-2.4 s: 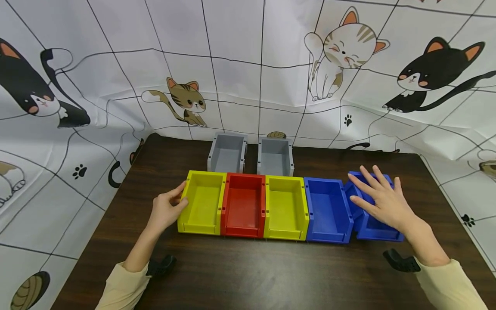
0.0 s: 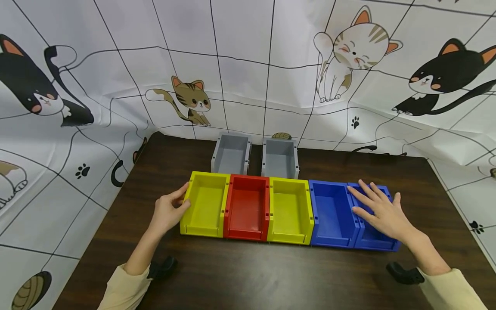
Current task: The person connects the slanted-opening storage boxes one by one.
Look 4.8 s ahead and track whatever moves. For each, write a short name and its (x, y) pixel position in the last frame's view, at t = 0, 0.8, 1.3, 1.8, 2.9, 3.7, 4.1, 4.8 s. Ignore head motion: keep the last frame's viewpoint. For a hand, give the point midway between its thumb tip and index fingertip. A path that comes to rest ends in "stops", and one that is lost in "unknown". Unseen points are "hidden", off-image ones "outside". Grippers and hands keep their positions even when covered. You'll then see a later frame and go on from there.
row of connected yellow, red and blue storage boxes: (269, 208) (269, 208) (262, 208) (251, 209) (242, 208) stops
blue storage box: (374, 218) (376, 218) (367, 218) (356, 218) (346, 218) stops
gray storage box: (280, 160) (280, 160) (280, 160) (280, 160) (289, 156) (342, 165) (379, 181) (405, 209)
left hand: (186, 191) (187, 191) (180, 190) (167, 191) (159, 190) stops
right hand: (346, 197) (348, 195) (325, 168) (296, 153) (301, 146) (357, 151) (395, 168) (421, 196)

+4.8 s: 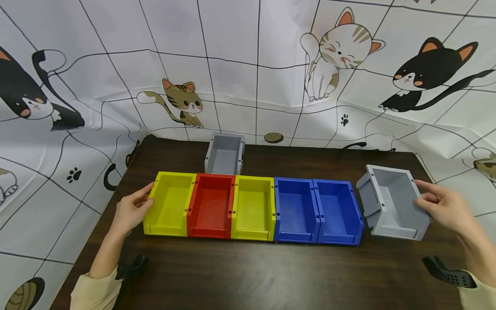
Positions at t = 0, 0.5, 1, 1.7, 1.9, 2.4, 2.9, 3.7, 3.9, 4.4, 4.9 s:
gray storage box: (394, 202) (390, 206) (389, 207) (388, 208) (388, 207) (388, 206) (387, 207) (386, 208) (385, 210) (385, 212) (379, 213)
right hand: (408, 189) (401, 191) (402, 194) (401, 196) (403, 195) (403, 194) (400, 194) (353, 188) (350, 190) (349, 191) (347, 193)

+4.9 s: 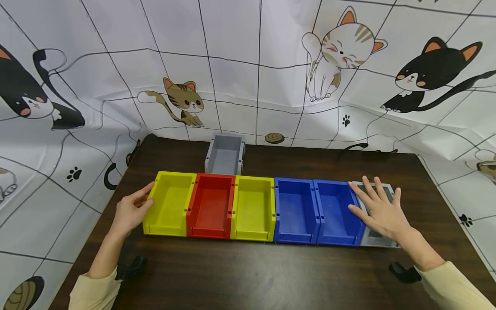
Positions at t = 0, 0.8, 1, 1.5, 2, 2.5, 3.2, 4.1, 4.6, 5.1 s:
gray storage box: (226, 156) (226, 156) (226, 156) (226, 156) (226, 156) (226, 156) (225, 156) (240, 143) (278, 140) (338, 154)
right hand: (348, 194) (348, 177) (341, 164) (304, 142) (269, 136) (243, 140) (237, 147) (253, 133) (292, 128) (355, 140)

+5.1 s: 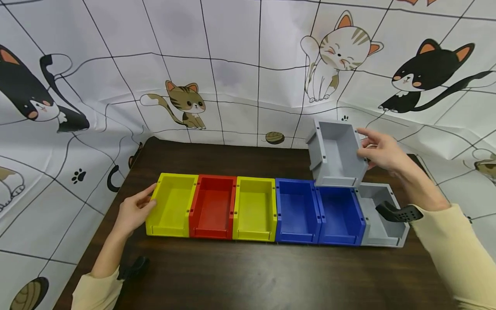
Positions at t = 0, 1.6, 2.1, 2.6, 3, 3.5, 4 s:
gray storage box: (337, 154) hidden hidden (431, 208) (430, 209) stops

